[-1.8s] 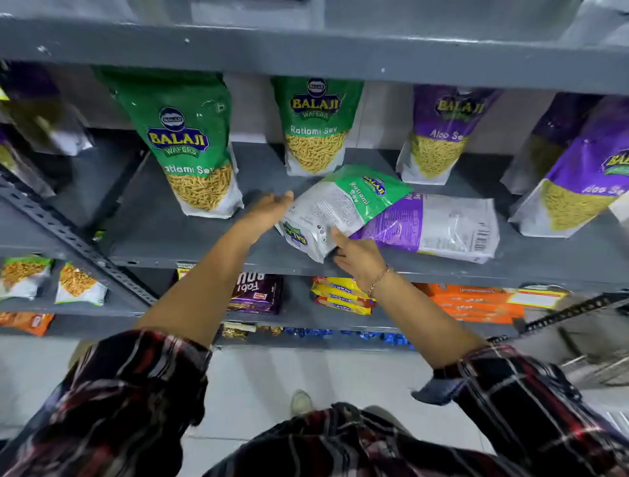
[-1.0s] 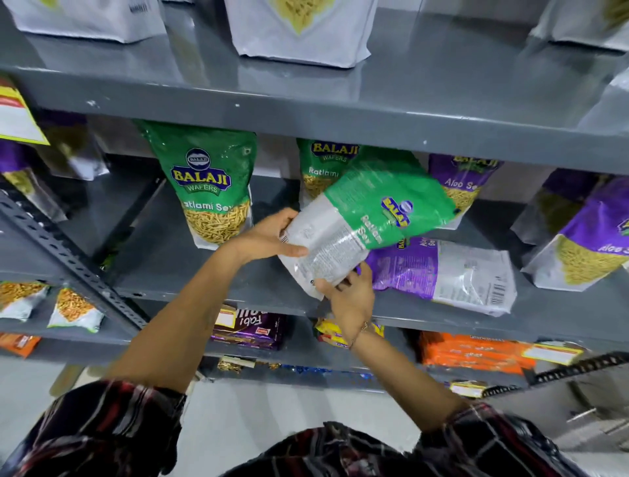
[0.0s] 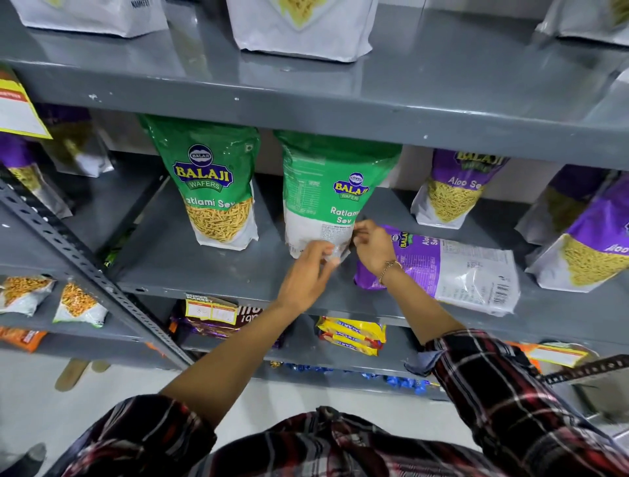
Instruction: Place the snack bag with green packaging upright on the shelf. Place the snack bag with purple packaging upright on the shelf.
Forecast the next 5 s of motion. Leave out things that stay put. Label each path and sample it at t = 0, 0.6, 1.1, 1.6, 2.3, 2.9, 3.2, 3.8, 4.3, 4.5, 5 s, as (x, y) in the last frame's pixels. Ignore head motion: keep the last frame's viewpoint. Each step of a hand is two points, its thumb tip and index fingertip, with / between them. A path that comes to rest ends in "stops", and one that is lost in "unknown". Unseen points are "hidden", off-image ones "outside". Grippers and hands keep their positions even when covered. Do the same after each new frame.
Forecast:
green Balaji Ratlami Sev bag: (329, 197) (322, 215) (327, 200) stops
purple Balaji Aloo Sev bag: (440, 269) (440, 269) (440, 269) (440, 269) (431, 268) (467, 232) (477, 220) (481, 219) (497, 225) (485, 222) (474, 218)
left hand: (334, 259)/(330, 251) (316, 257)/(296, 236) (299, 239)/(300, 220) (286, 236)/(286, 244) (440, 283)/(447, 304) (465, 268)/(450, 260) (452, 246)/(447, 230) (490, 283)/(488, 264) (495, 266)/(460, 244) (468, 259)/(446, 235) (448, 270)/(438, 226)
right hand: (361, 243)/(352, 233) (365, 251)/(353, 243) (345, 245)/(355, 218) (369, 237)/(372, 218) (471, 245)/(480, 265) (500, 271)/(497, 247) (482, 262)/(503, 241) (504, 273)/(491, 254) (497, 290)/(484, 280) (497, 275)/(497, 252) (474, 271)/(481, 247)

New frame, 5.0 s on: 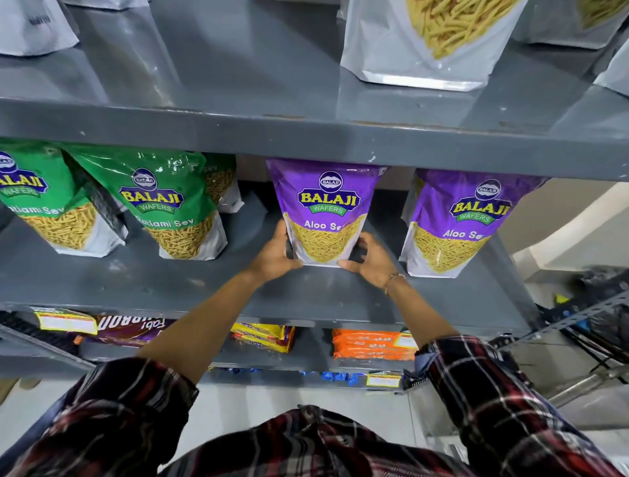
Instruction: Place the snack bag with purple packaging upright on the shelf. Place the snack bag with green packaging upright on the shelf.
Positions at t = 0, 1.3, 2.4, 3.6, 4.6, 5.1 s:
green Balaji Ratlami Sev bag: (159, 203) (159, 203) (159, 203) (159, 203) (167, 198) (158, 225)
purple Balaji Aloo Sev bag: (325, 210) (330, 249) (323, 259) stops
purple Balaji Aloo Sev bag: (467, 220) (467, 220) (454, 219) (476, 278) stops
left hand: (310, 264)/(301, 220) (306, 316)/(294, 273) (433, 275)/(409, 251) (363, 333)/(363, 340) (165, 249)/(153, 219) (157, 273)/(147, 248)
right hand: (338, 263)/(350, 239) (340, 319)/(348, 289) (464, 276)/(465, 255) (410, 342)/(408, 349) (198, 256)/(219, 222) (188, 272)/(210, 245)

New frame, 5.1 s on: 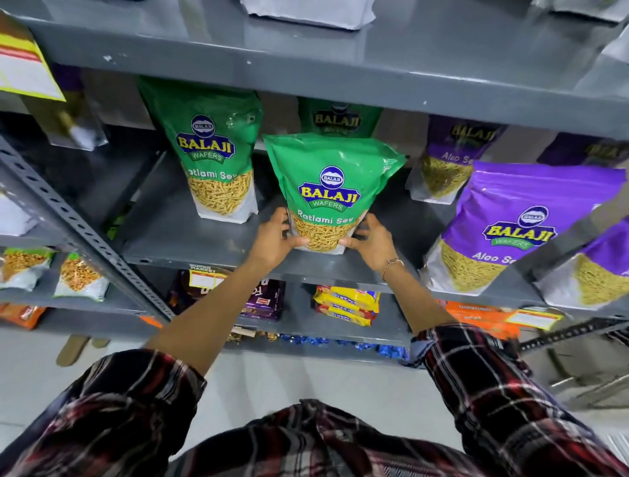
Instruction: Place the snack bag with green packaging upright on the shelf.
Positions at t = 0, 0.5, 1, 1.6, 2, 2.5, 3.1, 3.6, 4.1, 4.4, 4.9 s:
green Balaji Ratlami Sev bag: (328, 195) (329, 222) (329, 223) (309, 219) (309, 219) (309, 219) (309, 219) (309, 219) (309, 219) (309, 219) (316, 223)
green Balaji Ratlami Sev bag: (209, 151) (209, 151) (209, 151) (209, 151) (211, 154) (191, 186) (187, 187) (179, 191) (186, 186) (183, 192) (183, 192)
left hand: (308, 240)/(295, 217) (310, 263)/(295, 240) (310, 269)/(296, 234) (204, 213)/(171, 188) (208, 216)/(195, 193) (187, 250)/(176, 223) (197, 263)/(165, 216) (203, 260)/(174, 236) (202, 259)/(175, 234) (192, 254)/(153, 236) (321, 276)/(299, 238)
right hand: (339, 241)/(353, 218) (342, 264)/(357, 243) (342, 266)/(361, 244) (225, 225)/(240, 208) (223, 219)/(247, 198) (205, 251)/(232, 228) (174, 202)/(160, 180) (214, 131)/(200, 124) (122, 115)/(140, 106) (185, 165)/(183, 122) (297, 162)/(306, 155)

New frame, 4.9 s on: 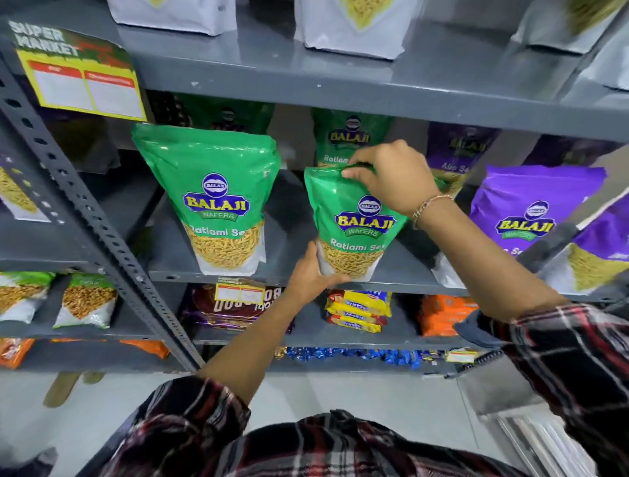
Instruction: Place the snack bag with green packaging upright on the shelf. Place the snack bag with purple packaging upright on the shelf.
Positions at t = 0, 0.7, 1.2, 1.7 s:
left hand: (351, 278)/(323, 245) (346, 273)/(323, 248) (344, 273)/(330, 269) (479, 283)/(441, 259)
right hand: (342, 170)/(345, 164) (415, 190)/(421, 168) (480, 192)/(477, 160) (520, 181)/(515, 163)

